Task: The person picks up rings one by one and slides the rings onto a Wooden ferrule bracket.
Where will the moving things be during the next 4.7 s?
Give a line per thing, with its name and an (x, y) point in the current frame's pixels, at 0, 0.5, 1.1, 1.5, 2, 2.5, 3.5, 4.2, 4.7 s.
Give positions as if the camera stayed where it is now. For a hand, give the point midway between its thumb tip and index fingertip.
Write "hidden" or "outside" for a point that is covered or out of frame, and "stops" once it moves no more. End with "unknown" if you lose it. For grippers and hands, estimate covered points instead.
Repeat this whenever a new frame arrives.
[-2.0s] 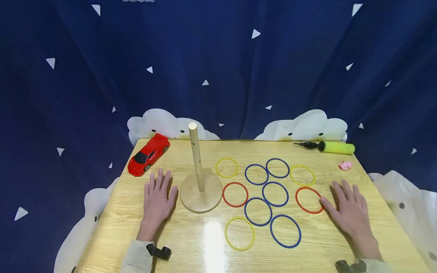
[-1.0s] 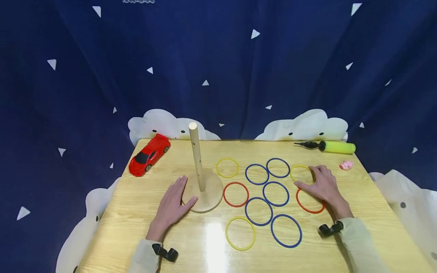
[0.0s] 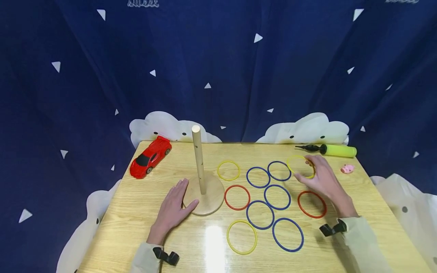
yellow ring: (300, 167) (269, 145) (222, 127) (204, 135) (200, 161) (203, 183) (204, 193) stops
right hand: (301, 166) (270, 145) (223, 127) (206, 136) (201, 161) (204, 182) (206, 193) (220, 175) (231, 169)

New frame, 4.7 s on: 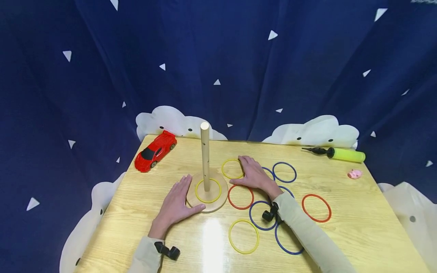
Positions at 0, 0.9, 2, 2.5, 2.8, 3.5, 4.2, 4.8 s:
yellow ring: (233, 169) (233, 171) (240, 156) (241, 135) (233, 125) (214, 127) (211, 150) (209, 173)
right hand: (236, 168) (236, 171) (243, 157) (244, 135) (236, 125) (218, 129) (215, 150) (212, 172)

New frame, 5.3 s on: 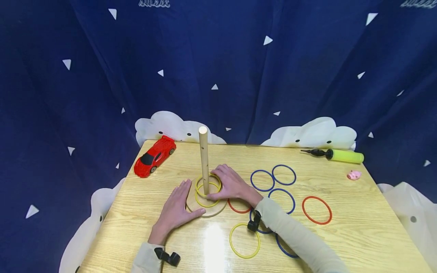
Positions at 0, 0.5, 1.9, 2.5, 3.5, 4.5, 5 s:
right hand: (211, 185) (212, 185) (235, 215) (242, 230) (241, 228) (243, 236) (244, 242)

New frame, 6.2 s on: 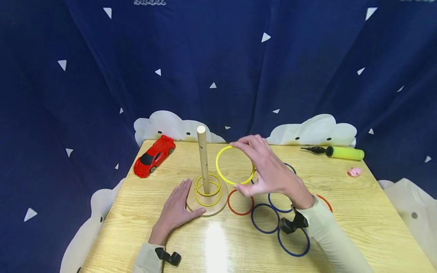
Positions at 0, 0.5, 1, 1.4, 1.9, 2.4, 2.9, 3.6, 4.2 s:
yellow ring: (236, 165) (216, 137) (210, 149) (211, 158) (214, 171) (215, 185) (215, 190) stops
right hand: (235, 166) (215, 138) (210, 149) (211, 157) (214, 170) (215, 185) (216, 190) (234, 191) (272, 188)

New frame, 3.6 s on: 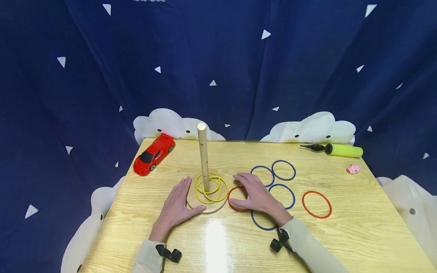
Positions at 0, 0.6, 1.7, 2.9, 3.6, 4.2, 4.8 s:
red ring: (317, 205) (317, 205) (322, 204) (317, 191) (294, 155) (247, 132) (212, 135)
right hand: (234, 188) (272, 186) (323, 202) (317, 191) (296, 156) (249, 132) (215, 137)

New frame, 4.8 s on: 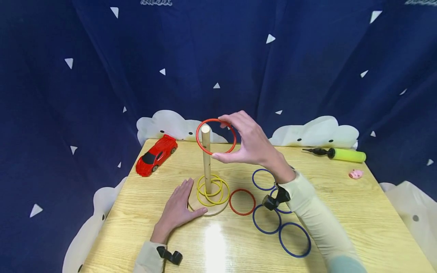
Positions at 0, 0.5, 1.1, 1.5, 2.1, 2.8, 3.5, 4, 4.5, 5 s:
red ring: (216, 137) (210, 154) (209, 172) (210, 180) stops
blue ring: (295, 240) (295, 240) (295, 240) (295, 240) (295, 240) (295, 240) (295, 240) (295, 240) (294, 237) (279, 228)
blue ring: (267, 219) (267, 219) (267, 219) (267, 219) (267, 219) (267, 219) (267, 219) (267, 219) (267, 219) (256, 205)
red ring: (242, 202) (242, 202) (242, 202) (242, 202) (242, 202) (242, 202) (242, 202) (242, 202) (242, 202) (240, 183)
right hand: (218, 139) (212, 155) (210, 173) (211, 180) (215, 181) (246, 187) (280, 215) (297, 237) (294, 238) (280, 228)

